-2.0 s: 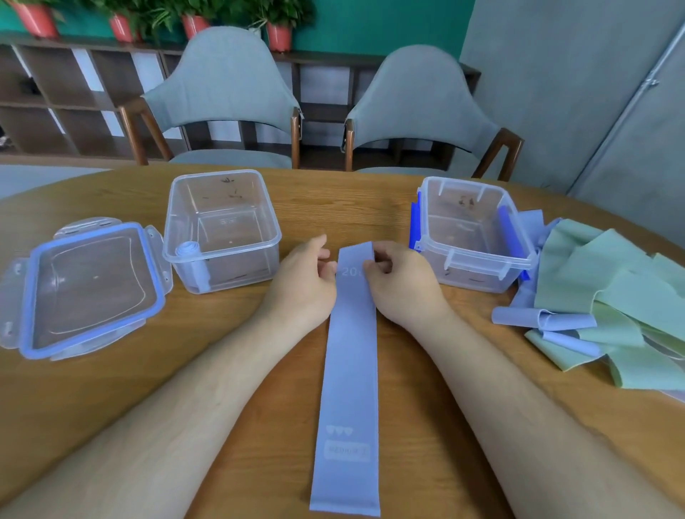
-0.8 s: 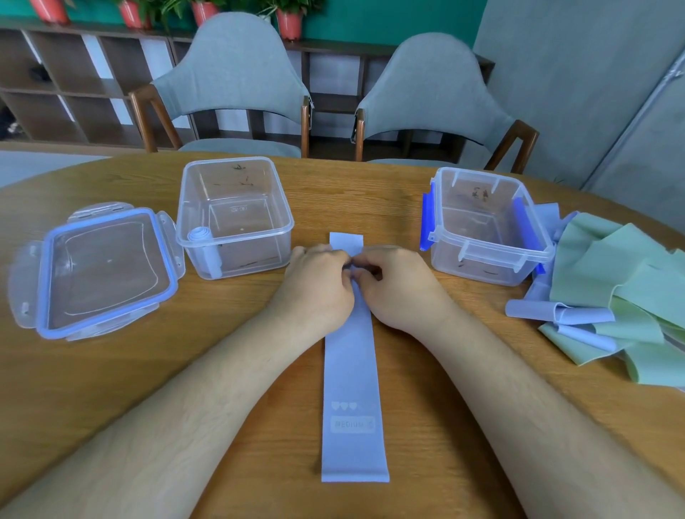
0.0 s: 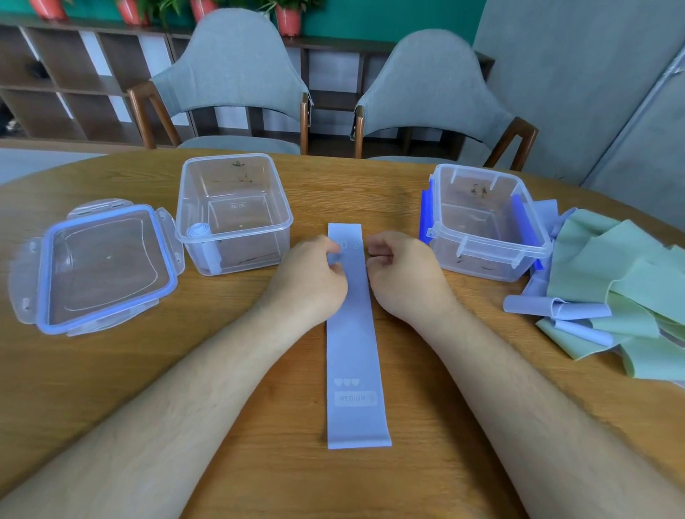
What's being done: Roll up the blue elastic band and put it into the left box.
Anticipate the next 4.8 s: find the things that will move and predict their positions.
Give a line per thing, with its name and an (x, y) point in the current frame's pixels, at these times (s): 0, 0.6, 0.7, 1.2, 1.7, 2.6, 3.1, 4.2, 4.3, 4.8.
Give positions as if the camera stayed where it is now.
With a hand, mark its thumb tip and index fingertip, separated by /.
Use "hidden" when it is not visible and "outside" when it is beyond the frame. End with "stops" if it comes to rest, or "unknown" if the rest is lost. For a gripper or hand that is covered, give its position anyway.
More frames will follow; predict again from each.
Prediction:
blue elastic band: (352, 326) (357, 321) (357, 319) (349, 313) (342, 312) (339, 320) (337, 325) stops
left hand: (336, 255)/(336, 234) (334, 259)/(335, 239) (332, 263)/(338, 240) (336, 263)/(336, 242) (331, 295)/(330, 271) (329, 368)/(334, 328) (333, 397)/(320, 391) (327, 409)/(314, 414) (326, 409)/(313, 416) (327, 422)/(322, 420)
right hand: (382, 258)/(365, 239) (379, 260)/(377, 227) (376, 262)/(370, 231) (367, 271)/(360, 246) (366, 296)/(357, 273) (357, 378)/(346, 347) (352, 394)/(345, 387) (354, 416)/(357, 414) (355, 425)/(356, 416) (354, 417)/(355, 416)

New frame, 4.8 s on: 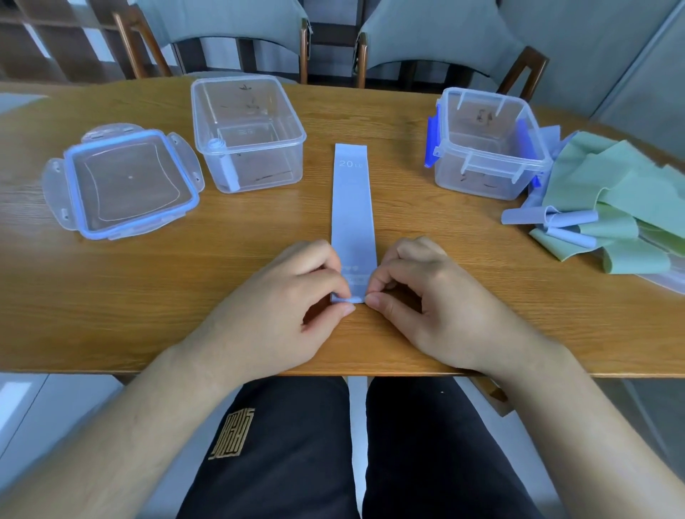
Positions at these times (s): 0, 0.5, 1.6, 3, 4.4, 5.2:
blue elastic band: (353, 222) (353, 220) (354, 215) (354, 207) (352, 186) (353, 197)
left hand: (347, 301)/(342, 301) (342, 280)/(337, 292) (344, 278)/(348, 275) (345, 247)/(353, 245) (348, 217)/(355, 210) (346, 222)/(341, 226)
right hand: (370, 298)/(371, 298) (372, 288)/(370, 290) (379, 279)/(367, 273) (377, 257)/(362, 243) (374, 222)/(370, 215) (372, 223)/(365, 222)

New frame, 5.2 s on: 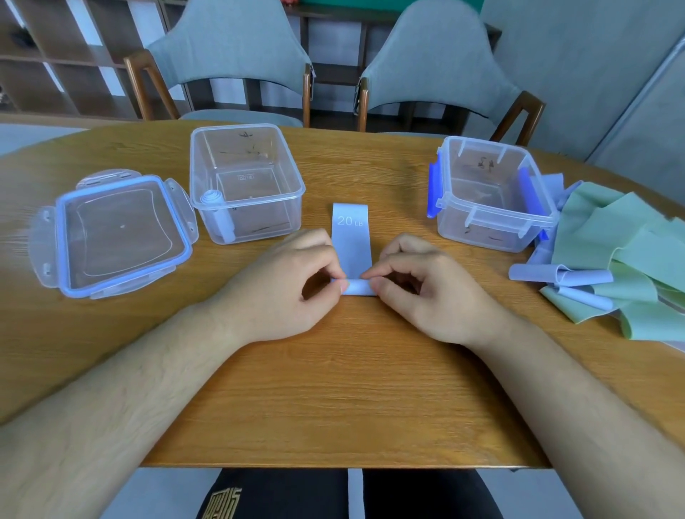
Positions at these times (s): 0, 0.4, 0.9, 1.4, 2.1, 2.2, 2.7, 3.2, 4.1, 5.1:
blue elastic band: (352, 255) (351, 251) (355, 264) (354, 262) (357, 273) (358, 271) (357, 262) (357, 252) (358, 255) (339, 235)
left hand: (344, 281)/(339, 285) (349, 278)/(347, 272) (349, 289)/(344, 286) (348, 267)/(346, 271) (350, 287)/(345, 280) (348, 281)/(349, 274) (350, 270)/(351, 250) (360, 264)/(364, 237) (361, 261)/(361, 243) (344, 241)/(319, 254)
right hand: (372, 282)/(365, 280) (369, 277)/(366, 275) (373, 295)/(372, 284) (374, 289)/(368, 271) (373, 293)/(370, 281) (372, 286)/(371, 279) (376, 277)/(372, 258) (372, 266)/(371, 248) (372, 271)/(370, 242) (356, 235)/(352, 246)

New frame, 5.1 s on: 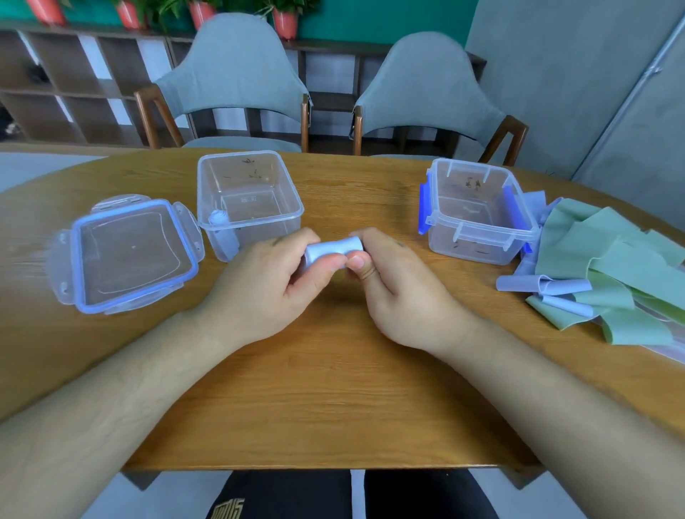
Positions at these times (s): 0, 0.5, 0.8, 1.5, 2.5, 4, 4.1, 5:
blue elastic band: (334, 249) (247, 230) (231, 229) (207, 200) (249, 219) (242, 236) stops
left hand: (338, 254)/(316, 268) (253, 233)/(237, 257) (240, 230)/(230, 249) (228, 220)/(216, 209) (243, 244)/(228, 206) (242, 240)/(209, 216) (241, 240)/(206, 218) (239, 239)/(215, 223)
right hand: (349, 249)/(347, 259) (279, 234)/(282, 251) (260, 225)/(270, 248) (218, 205)/(195, 164) (238, 207)/(254, 199) (231, 226)/(212, 219) (236, 227)/(211, 221) (241, 217)/(235, 216)

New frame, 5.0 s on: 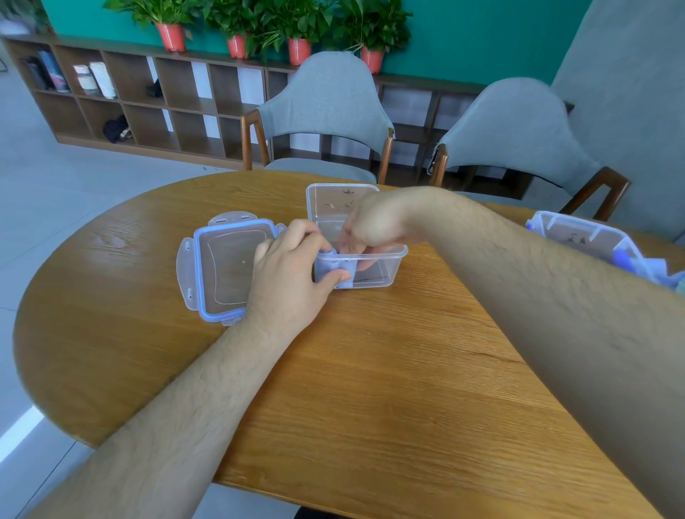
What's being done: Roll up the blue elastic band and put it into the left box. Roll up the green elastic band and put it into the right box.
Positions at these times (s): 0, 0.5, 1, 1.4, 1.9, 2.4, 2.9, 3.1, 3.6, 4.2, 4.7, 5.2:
green elastic band: outside outside outside outside outside outside outside outside outside (593, 296) (454, 371) (426, 376)
left hand: (347, 272)/(326, 253) (349, 272)/(331, 248) (338, 264)/(333, 241) (451, 257)/(457, 254) outside outside outside outside outside outside (474, 263)/(475, 267) (442, 276)/(449, 264)
right hand: (351, 250)/(340, 247) (344, 248)/(337, 254) (340, 230)/(343, 246) (472, 255)/(468, 274) outside outside outside outside outside outside (498, 277)/(508, 299) (476, 278)/(473, 274)

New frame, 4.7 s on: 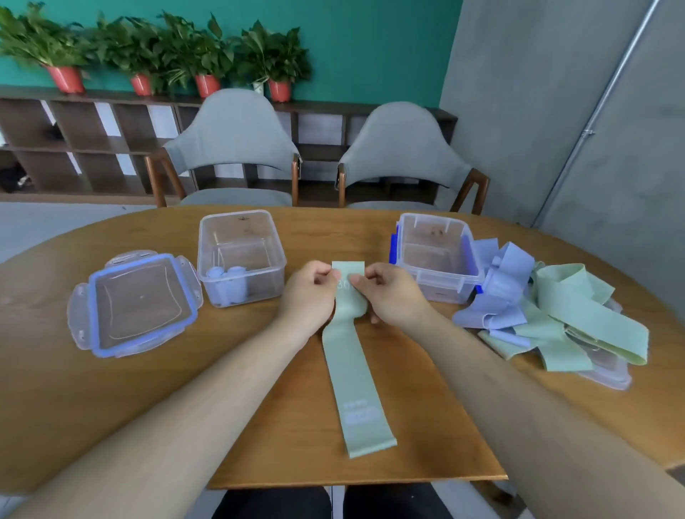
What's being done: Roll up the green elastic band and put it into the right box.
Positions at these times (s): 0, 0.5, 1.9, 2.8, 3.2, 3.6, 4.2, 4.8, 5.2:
green elastic band: (348, 358) (333, 370) (338, 359) (339, 342) (339, 339) (338, 335) (339, 324) (333, 310) (332, 309)
left hand: (334, 266)/(337, 269) (323, 281)/(331, 270) (325, 289)/(328, 287) (324, 288)/(328, 286) (327, 298)/(323, 303) (325, 303)/(327, 291) (330, 311)/(332, 293) (327, 315)/(329, 297) (325, 333)/(327, 302)
right hand: (353, 274)/(363, 290) (349, 278)/(349, 275) (339, 293)/(343, 306) (349, 295)/(340, 286) (343, 302)/(348, 316) (353, 310)/(354, 322) (343, 313)/(338, 293) (341, 322)/(334, 304) (339, 331)/(332, 312)

